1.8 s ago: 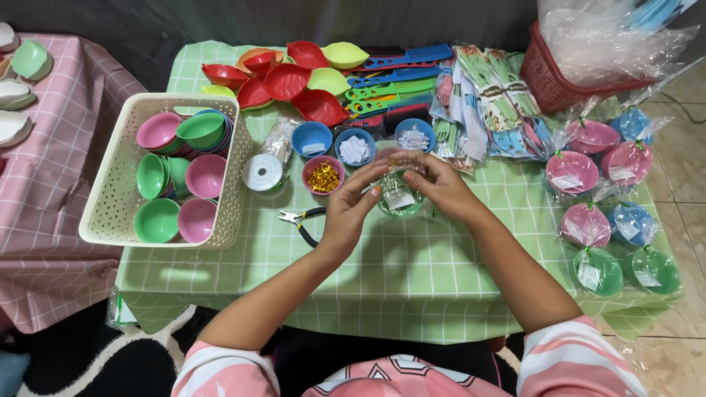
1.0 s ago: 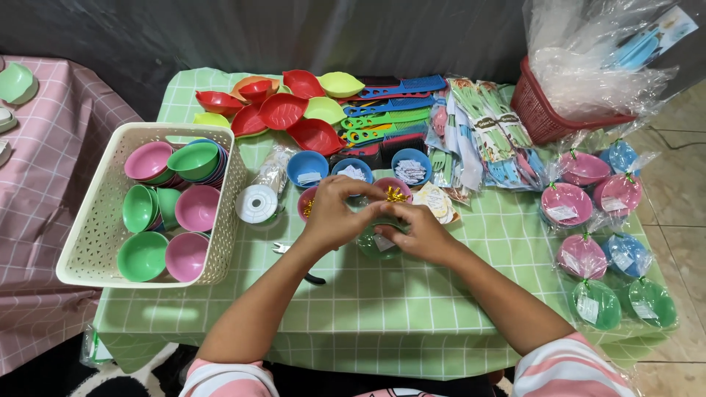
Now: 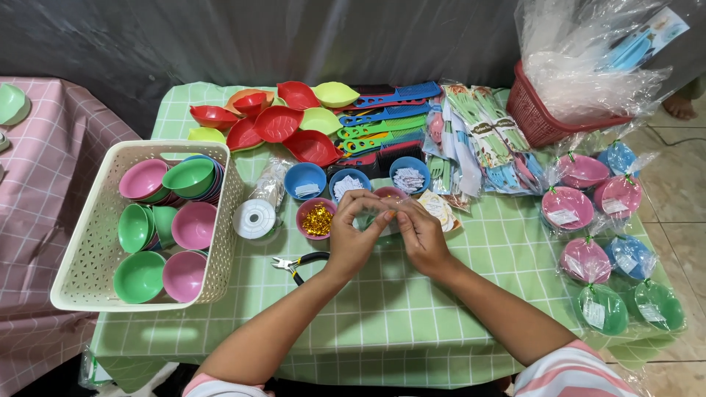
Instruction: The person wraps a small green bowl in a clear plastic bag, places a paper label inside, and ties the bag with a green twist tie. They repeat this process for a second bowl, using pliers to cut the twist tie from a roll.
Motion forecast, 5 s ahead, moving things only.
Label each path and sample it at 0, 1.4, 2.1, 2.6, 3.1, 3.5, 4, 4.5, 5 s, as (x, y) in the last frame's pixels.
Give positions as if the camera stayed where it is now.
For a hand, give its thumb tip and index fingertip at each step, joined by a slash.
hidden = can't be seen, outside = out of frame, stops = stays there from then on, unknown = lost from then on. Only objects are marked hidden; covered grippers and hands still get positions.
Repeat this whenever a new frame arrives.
green bowl in clear bag: (383, 224) (388, 245) (385, 246) (393, 226) (391, 229) (388, 232) (390, 233) (390, 233) (395, 239)
left hand: (391, 211)/(386, 206) (391, 215)/(392, 211) (377, 200)/(378, 194) (390, 210)/(384, 207) (387, 212)/(382, 208) (384, 213)/(380, 208) (390, 214)/(389, 208) stops
right hand: (401, 211)/(381, 201) (396, 218)/(388, 219) (379, 220)/(374, 217) (403, 207)/(402, 210) (403, 207)/(401, 209) (399, 210)/(392, 210) (397, 211)/(391, 207) (398, 216)/(386, 208) (401, 214)/(390, 216)

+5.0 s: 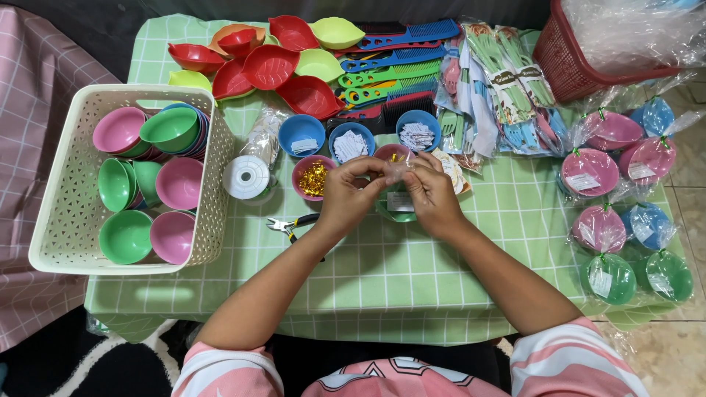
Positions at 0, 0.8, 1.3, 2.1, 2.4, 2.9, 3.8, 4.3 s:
green bowl in clear bag: (399, 201) (401, 211) (404, 221) (399, 228) (401, 233) (401, 204) (394, 194) (397, 195)
right hand: (407, 173)/(395, 175) (392, 190)/(387, 184) (393, 198)/(390, 202) (383, 205)/(382, 208) (384, 206)/(385, 217) (400, 171)/(379, 157) (421, 165)/(419, 140) (408, 178)/(410, 174)

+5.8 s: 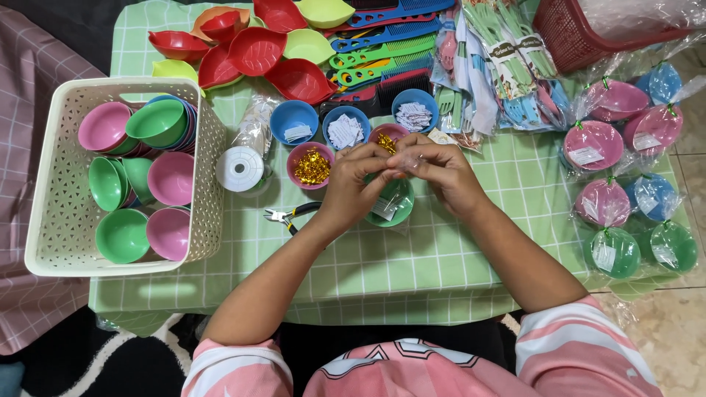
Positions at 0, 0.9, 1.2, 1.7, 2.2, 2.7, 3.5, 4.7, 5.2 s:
green bowl in clear bag: (389, 203) (394, 202) (384, 191) (386, 197) (386, 198) (384, 198) (376, 197) (392, 199) (388, 202)
green twist tie: (438, 193) (438, 193) (438, 191) (437, 192) (401, 160) (398, 172) (396, 175) (404, 172) (400, 168)
left hand: (399, 169)/(404, 167) (403, 173)/(402, 177) (387, 159)/(393, 157) (392, 166)/(396, 157) (388, 164)/(390, 154) (391, 167)/(390, 158) (397, 172)/(387, 158) (396, 167)/(396, 165) (399, 171)/(400, 159)
right hand: (407, 158)/(395, 160) (439, 147)/(444, 137) (460, 194)/(447, 191) (441, 190)/(435, 185) (402, 161)/(412, 156) (393, 168)/(400, 158) (390, 174)/(394, 171) (404, 169)/(411, 172) (405, 170)/(408, 174)

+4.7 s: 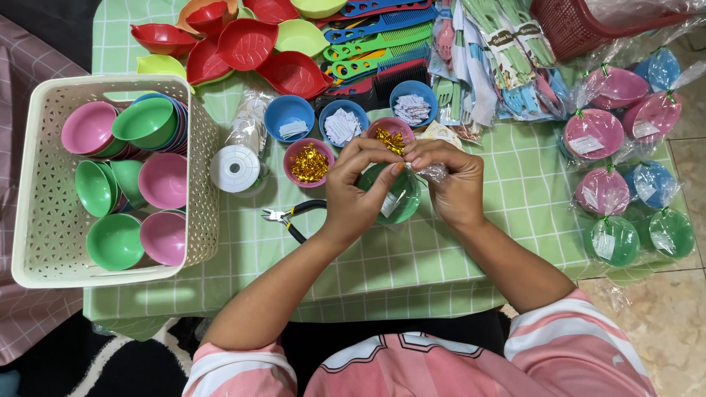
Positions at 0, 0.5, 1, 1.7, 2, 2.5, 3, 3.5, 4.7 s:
left hand: (400, 163)/(400, 161) (402, 167)/(403, 154) (397, 163)/(401, 166) (423, 188)/(414, 178) (417, 175)/(412, 177) (410, 172)/(408, 176) (396, 163)/(396, 169) (396, 166)/(396, 171) (391, 160)/(393, 165)
right hand: (407, 164)/(414, 167) (408, 165)/(412, 170) (404, 163)/(410, 164) (414, 158)/(418, 161) (406, 159)/(413, 160) (407, 158)/(415, 158) (407, 158)/(415, 161) (407, 165)/(419, 172) (401, 162)/(405, 150)

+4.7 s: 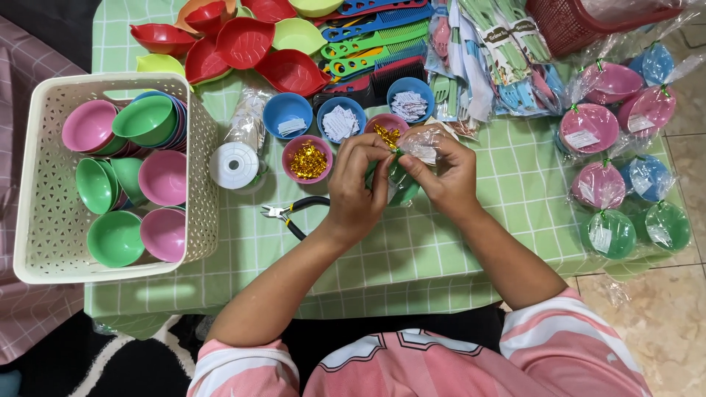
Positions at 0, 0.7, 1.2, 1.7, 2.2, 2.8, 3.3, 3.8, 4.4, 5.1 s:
green bowl in clear bag: (399, 181) (404, 179) (402, 186) (474, 204) (679, 165) (614, 171) (623, 169) stops
green twist tie: (396, 152) (395, 149) (390, 149) (543, 141) (687, 134) (607, 145) hidden hidden hidden (629, 145)
pink bowl in clear bag: (588, 129) (588, 129) (588, 129) (588, 129) (588, 129) (588, 129) (588, 129) (548, 138) (586, 119) (589, 123)
left hand: (387, 153)/(389, 158) (387, 148)/(387, 150) (384, 145)/(385, 140) (385, 161)/(385, 137) (393, 161)/(396, 145) (395, 158)/(400, 154) (394, 157)/(398, 150) (392, 159)/(401, 153) (392, 156)/(397, 151) (389, 153)/(393, 149)
right hand: (398, 156)/(402, 144) (405, 146)/(402, 147) (393, 157)/(392, 157) (469, 173)/(469, 182) (691, 133)/(702, 127) (612, 146)/(618, 135) (580, 178)/(598, 153) (542, 154)/(545, 153) (558, 143)/(586, 136) (596, 14)/(599, 4)

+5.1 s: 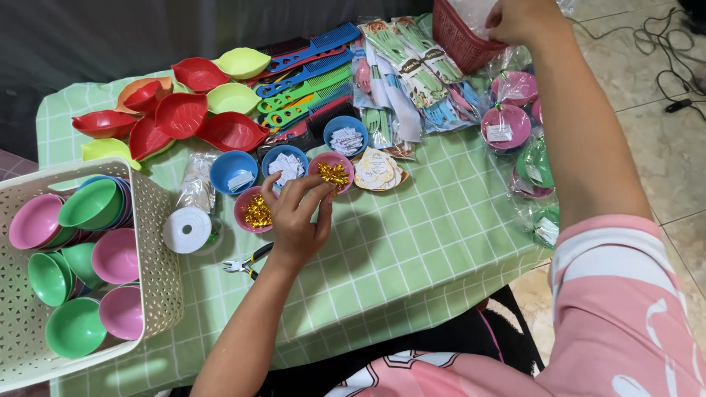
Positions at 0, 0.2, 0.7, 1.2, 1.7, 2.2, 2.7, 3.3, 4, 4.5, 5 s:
empty clear plastic bag: hidden hidden hidden hidden hidden (380, 151) (336, 184) (351, 227) (360, 232) (352, 221) (368, 199)
left hand: (328, 191)/(330, 187) (328, 193)/(330, 189) (325, 193)/(328, 189) (325, 192)/(328, 190) (324, 192)/(328, 189) (295, 238)/(302, 171) (312, 184)/(311, 172) (329, 200)/(324, 189) (330, 203)/(331, 206) (316, 202)/(321, 208) (188, 191)/(192, 174)
right hand: (488, 37)/(489, 28) (500, 34)/(490, 31) (495, 9)/outside (478, 33)/(490, 1) (488, 16)/(489, 24) (371, 151)/(366, 141) (336, 137)/(339, 125) (331, 186)/(340, 181) (341, 178)/(320, 149) (359, 172)/(335, 141) (360, 142)/(345, 120)

